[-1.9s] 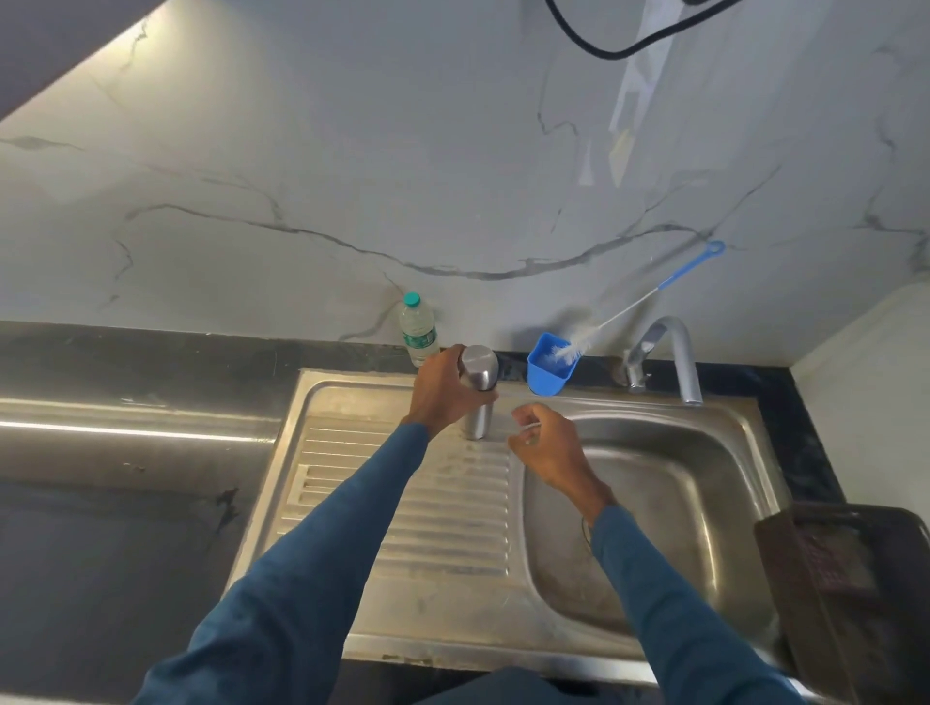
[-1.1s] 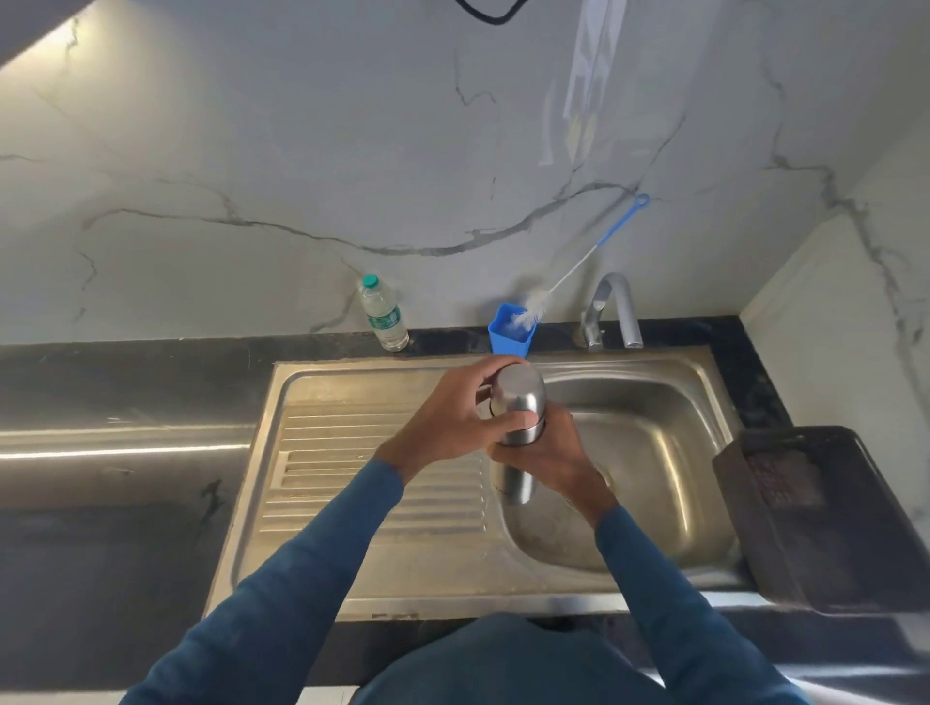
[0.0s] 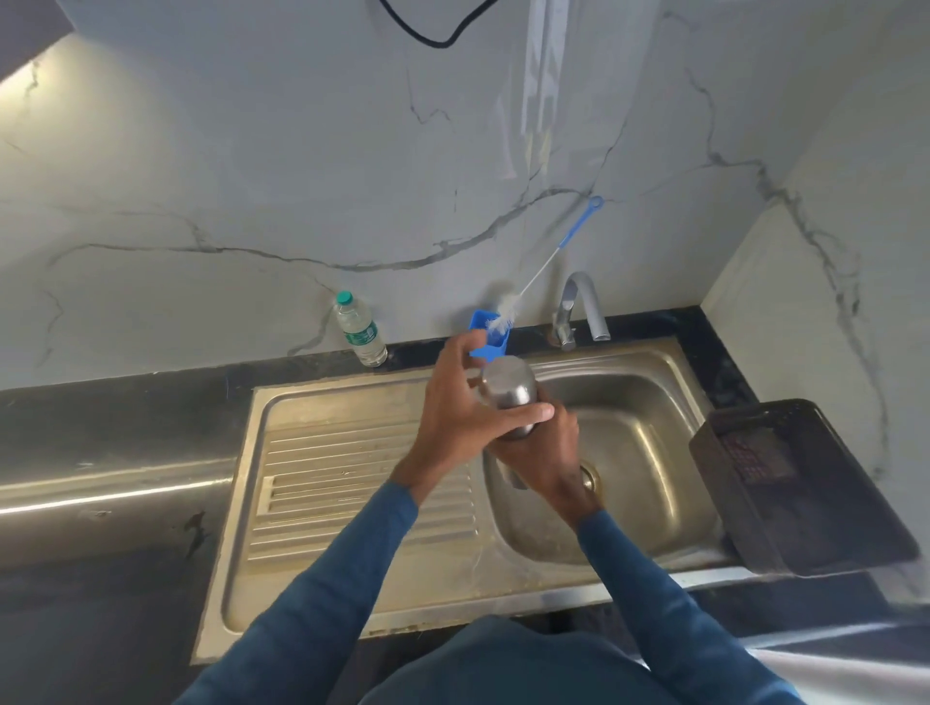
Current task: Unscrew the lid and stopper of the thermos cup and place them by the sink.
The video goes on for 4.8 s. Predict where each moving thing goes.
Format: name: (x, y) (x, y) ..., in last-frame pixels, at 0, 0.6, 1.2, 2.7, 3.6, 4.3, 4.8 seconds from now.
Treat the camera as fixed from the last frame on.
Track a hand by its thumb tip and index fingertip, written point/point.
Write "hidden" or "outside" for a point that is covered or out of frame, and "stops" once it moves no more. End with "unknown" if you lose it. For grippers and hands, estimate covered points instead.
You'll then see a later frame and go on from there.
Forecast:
steel thermos lid: (509, 387) (516, 389) (515, 380) (470, 368) (435, 467) (437, 457) (438, 465)
black thermos stopper: hidden hidden hidden (519, 389) (501, 405) (498, 406) (506, 407)
left hand: (551, 410)/(491, 339) (516, 419)/(490, 379) (522, 416)/(495, 360) (497, 385)/(471, 346) (450, 492)/(433, 465) (444, 479)/(431, 443) (444, 486)/(429, 451)
right hand: (482, 430)/(509, 407) (486, 435)/(518, 418) (490, 426)/(515, 414) (488, 442)/(514, 420) (478, 460)/(497, 430) stops

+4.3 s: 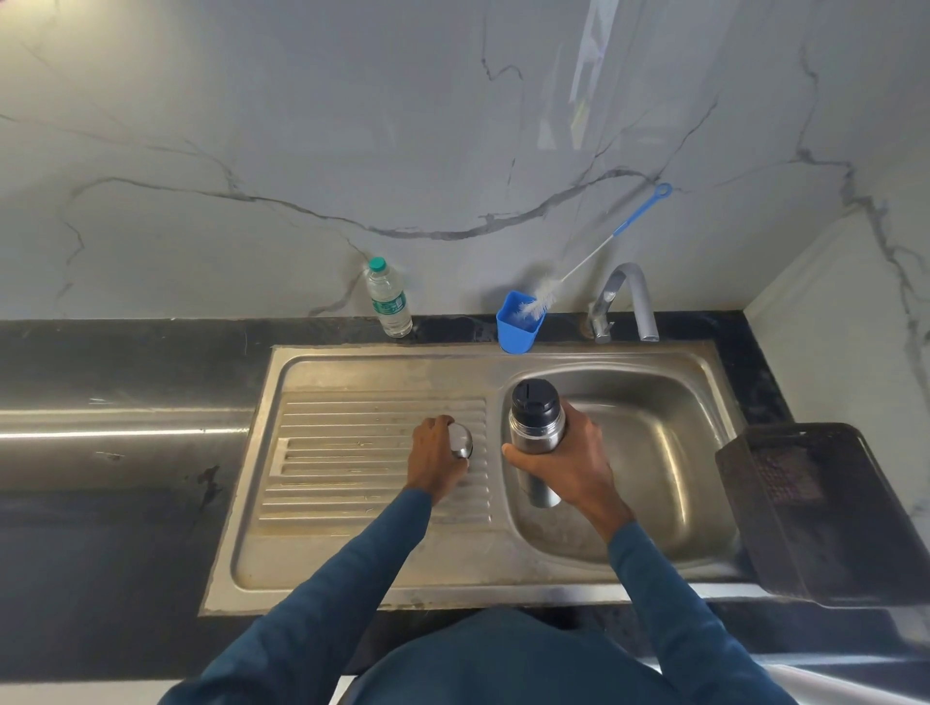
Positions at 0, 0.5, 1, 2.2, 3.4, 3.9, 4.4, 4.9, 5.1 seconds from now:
steel thermos body: (541, 458) (547, 456) (550, 457) (567, 464) (526, 469) (506, 486) (510, 486) (519, 477) (523, 481)
black thermos stopper: (535, 400) (543, 402) (545, 401) (574, 397) (528, 389) (493, 391) (404, 421) (416, 448) (416, 449)
left hand: (462, 462)/(451, 424) (460, 468)/(447, 431) (460, 462)/(448, 425) (604, 424)/(585, 386) (588, 405)/(558, 359) (513, 412)/(497, 370) (427, 439)/(410, 406) (424, 470)/(416, 441) (420, 469)/(415, 441)
right hand: (505, 454)/(527, 424) (512, 453)/(534, 425) (515, 454)/(536, 425) (533, 453)/(559, 431) (489, 460)/(522, 422) (475, 478)/(503, 455) (477, 487)/(502, 460) (487, 481)/(510, 454) (491, 484)/(515, 457)

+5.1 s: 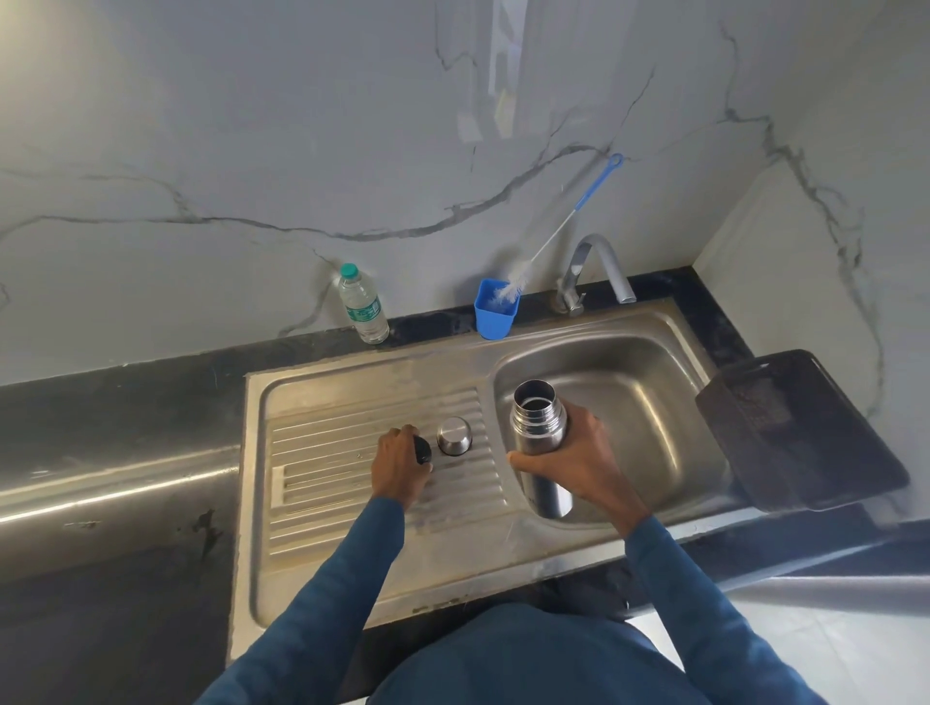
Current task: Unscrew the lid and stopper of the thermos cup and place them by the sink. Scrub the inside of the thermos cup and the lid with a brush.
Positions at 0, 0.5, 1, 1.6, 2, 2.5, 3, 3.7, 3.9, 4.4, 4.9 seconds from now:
steel thermos body: (543, 454) (533, 459) (541, 459) (536, 456) (575, 443) (575, 461) (585, 466) (573, 460) (575, 458) (577, 455) (582, 448)
steel thermos lid: (453, 436) (453, 436) (459, 435) (430, 443) (440, 434) stops
black thermos stopper: (420, 449) (391, 452) (384, 453) stops
left hand: (428, 468)/(417, 442) (403, 468)/(385, 433) (456, 438)/(457, 417) (437, 453)/(428, 419) (523, 416)/(521, 406) (548, 420)/(563, 409) (569, 403)/(585, 400) (565, 397)/(581, 393) (567, 399)/(585, 392) (566, 403)/(589, 390) (581, 393)/(597, 383)
right hand: (514, 462)/(531, 432) (507, 467)/(523, 438) (511, 469)/(525, 436) (509, 465)/(526, 436) (542, 420)/(568, 404) (563, 425)/(566, 419) (578, 422)/(577, 420) (568, 418)/(565, 417) (575, 416)/(569, 417) (579, 412)/(566, 414) (593, 395)/(569, 403)

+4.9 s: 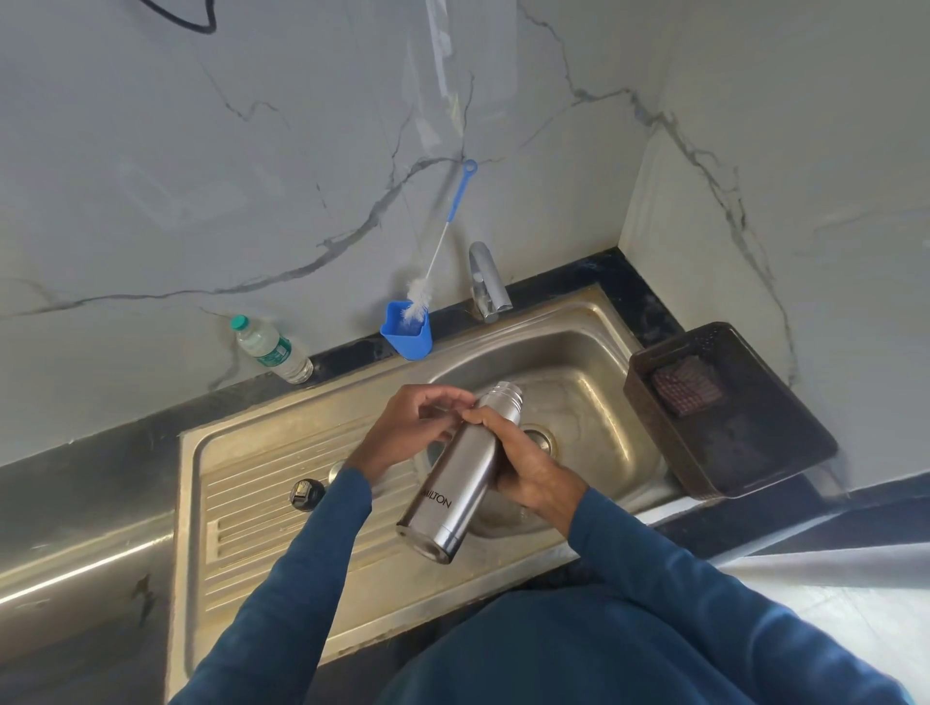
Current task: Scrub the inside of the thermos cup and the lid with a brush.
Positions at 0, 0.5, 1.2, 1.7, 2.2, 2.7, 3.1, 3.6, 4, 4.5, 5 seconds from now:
steel thermos body: (461, 472) (458, 459) (470, 435) (468, 430) (513, 400) (434, 374) (316, 366) (333, 350) (336, 351) (331, 354) (334, 360)
blue and white bottle brush: (440, 243) (440, 243) (440, 243) (440, 243) (440, 243) (440, 243) (440, 243) (444, 241) (436, 235) (442, 241) (473, 248)
left hand: (459, 414)/(474, 402) (467, 396)/(476, 388) (472, 400)/(480, 392) (471, 406)/(475, 392) (451, 389)/(462, 387) (437, 385)/(424, 372) (294, 348)/(332, 348) (314, 333)/(350, 329) (317, 334)/(348, 332) (313, 337)/(340, 336) (326, 343)/(347, 341)
right hand: (459, 418)/(452, 425) (463, 398)/(445, 410) (483, 387)/(451, 408) (482, 387)/(449, 407) (519, 353)/(487, 376) (473, 349)/(461, 373) (442, 345)/(442, 340) (440, 281)/(431, 277) (431, 253)/(419, 256) (435, 255)/(424, 255) (455, 257)/(449, 261)

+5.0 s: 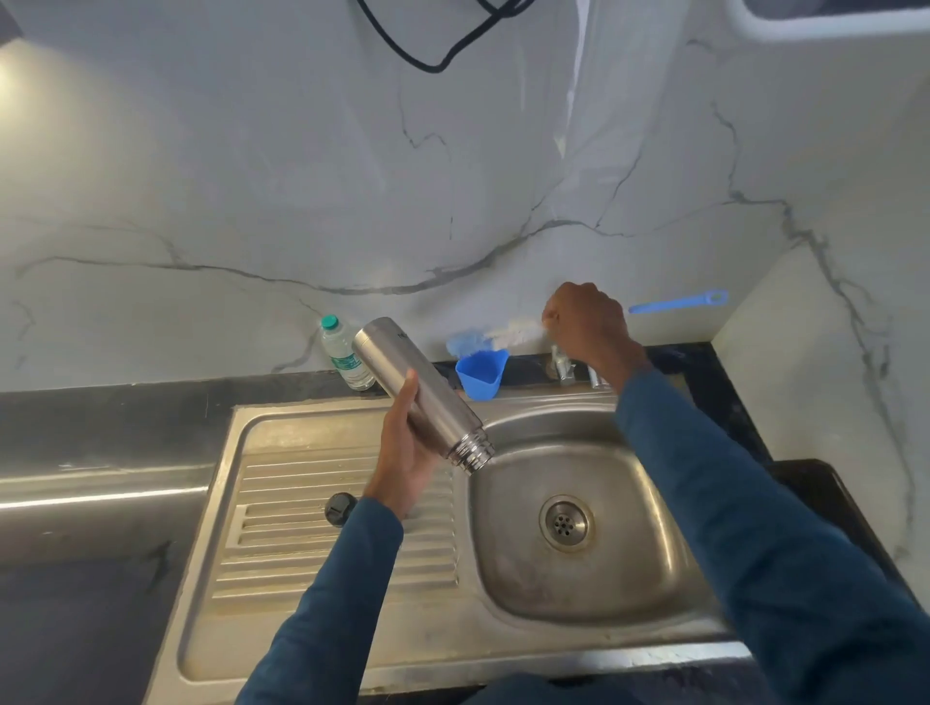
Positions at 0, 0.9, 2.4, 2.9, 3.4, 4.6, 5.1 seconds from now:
steel thermos body: (421, 392) (421, 361) (438, 344) (476, 351) (485, 365) (480, 349) (492, 336)
blue and white bottle brush: (587, 318) (648, 491) (584, 470) (598, 479) (568, 453) (574, 437) (566, 422)
left hand: (421, 374)/(437, 376) (423, 342)/(439, 350) (441, 325)/(457, 335) (481, 329)/(497, 342) (494, 345)/(499, 354) (501, 339)/(486, 343) (511, 324)/(491, 321)
right hand: (564, 321)/(555, 321) (641, 486)/(635, 490) (613, 489)/(603, 523) (639, 492)/(639, 545) (615, 464)/(629, 516) (631, 459)/(644, 514) (599, 456)/(595, 483)

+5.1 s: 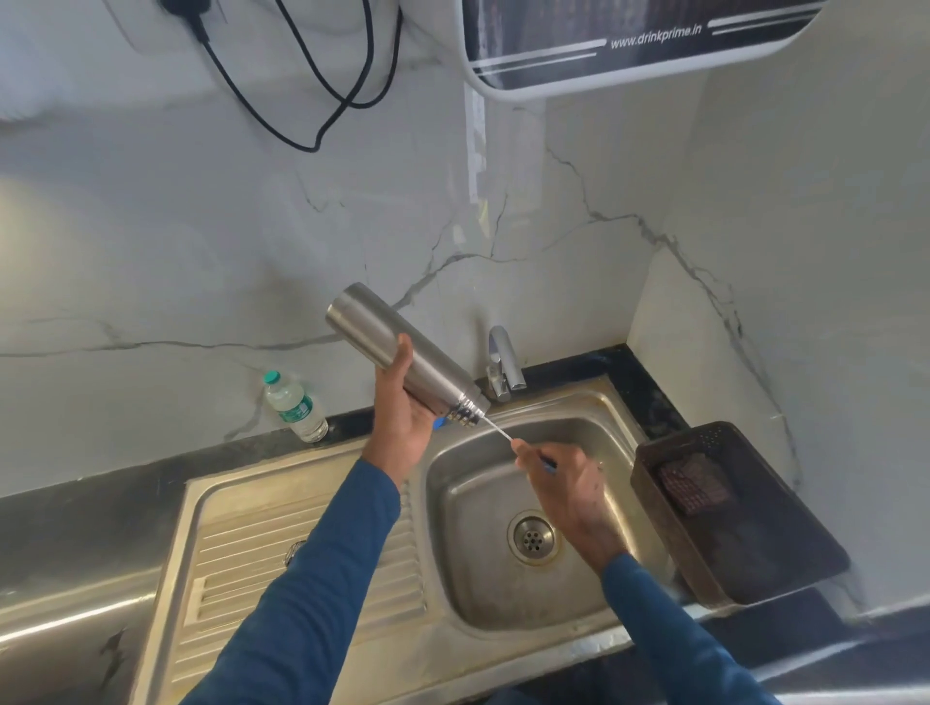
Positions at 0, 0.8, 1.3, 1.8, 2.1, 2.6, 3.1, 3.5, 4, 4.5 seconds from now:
steel thermos body: (407, 355) (381, 343) (382, 335) (375, 341) (389, 349) (388, 347) (378, 359) (371, 356) (355, 359) (367, 366)
blue and white bottle brush: (482, 417) (503, 424) (508, 432) (493, 408) (487, 408) (490, 402) (488, 409) (502, 418) (509, 430) (501, 431)
left hand: (415, 339)/(409, 345) (384, 326)/(402, 331) (384, 318)/(402, 320) (369, 322)/(394, 325) (388, 334)/(410, 338) (400, 333)/(406, 335) (390, 341)/(383, 344) (386, 338)/(378, 341) (357, 341)/(377, 344) (375, 348)/(388, 353)
right hand: (519, 444)/(522, 471) (538, 441)/(543, 480) (531, 451)/(539, 486) (530, 429)/(528, 451) (527, 428)/(523, 435) (535, 432)/(531, 444) (535, 434)/(535, 458) (544, 436)/(546, 449) (560, 436)/(568, 448) (554, 438)/(561, 450)

